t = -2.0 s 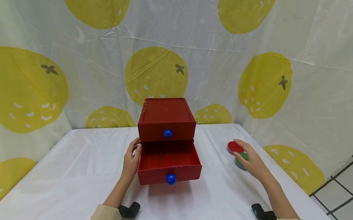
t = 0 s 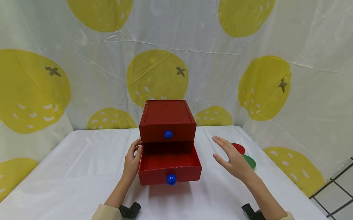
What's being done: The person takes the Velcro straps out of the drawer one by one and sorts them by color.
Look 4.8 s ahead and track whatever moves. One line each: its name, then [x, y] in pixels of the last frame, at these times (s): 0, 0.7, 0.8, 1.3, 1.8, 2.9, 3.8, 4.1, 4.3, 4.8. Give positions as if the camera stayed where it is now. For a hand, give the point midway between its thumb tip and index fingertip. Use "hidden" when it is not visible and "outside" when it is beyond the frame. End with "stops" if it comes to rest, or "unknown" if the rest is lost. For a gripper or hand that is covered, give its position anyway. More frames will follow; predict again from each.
red drawer with blue knob: [170, 166] [170, 166] [170, 166] [170, 166] [170, 166] [170, 164] [169, 160] [169, 159] [169, 157] [169, 154]
right hand: [218, 148] [203, 153] [201, 153] [191, 159] [184, 166] [181, 169] [180, 161] [179, 159] [178, 157] [177, 153]

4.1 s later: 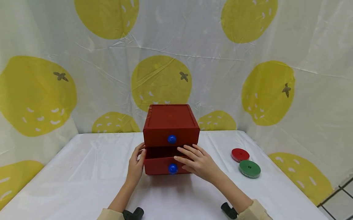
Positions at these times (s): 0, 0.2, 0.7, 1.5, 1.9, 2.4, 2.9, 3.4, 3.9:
red drawer with blue knob: [172, 163] [172, 161] [172, 158] [171, 155] stops
right hand: [182, 163] [181, 161] [180, 157] [180, 154] [180, 154] [180, 153] [179, 154] [179, 155] [176, 161]

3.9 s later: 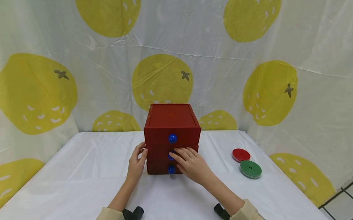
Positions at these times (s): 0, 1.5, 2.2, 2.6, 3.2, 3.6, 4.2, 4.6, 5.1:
red drawer with blue knob: [171, 167] [171, 167] [171, 167] [171, 167] [171, 167] [171, 169] [171, 173] [172, 175] [172, 178]
right hand: [177, 161] [173, 176] [174, 178] [174, 180] [172, 183] [172, 185] [174, 188] [175, 192] [176, 198]

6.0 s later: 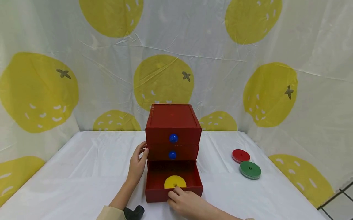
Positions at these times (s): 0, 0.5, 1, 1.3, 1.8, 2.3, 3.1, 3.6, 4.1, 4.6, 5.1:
right hand: [175, 213] [175, 219] outside outside [172, 218] [171, 196] [179, 194] [177, 191] [177, 192] stops

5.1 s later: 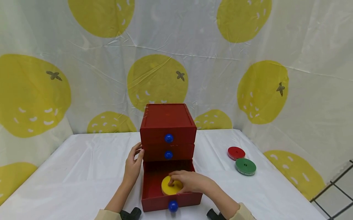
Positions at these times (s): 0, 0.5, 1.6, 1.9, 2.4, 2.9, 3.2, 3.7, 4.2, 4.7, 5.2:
yellow Velcro strap roll: [173, 186] [173, 186] [177, 181] [180, 177] [186, 174] [195, 172] [201, 170] [210, 168] [219, 167] [231, 167] [244, 171]
right hand: [176, 192] [175, 192] [178, 185] [182, 182] [189, 179] [198, 177] [203, 175] [212, 173] [221, 171] [233, 172] [245, 175]

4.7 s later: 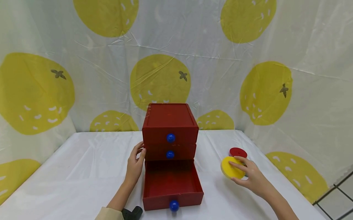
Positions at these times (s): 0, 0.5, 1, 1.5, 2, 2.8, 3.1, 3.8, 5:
yellow Velcro strap roll: [233, 168] [245, 172] [253, 179] [257, 183] [259, 185] stops
right hand: [235, 173] [247, 176] [254, 182] [257, 185] [260, 186] [260, 185] [260, 185] [260, 181] [252, 169]

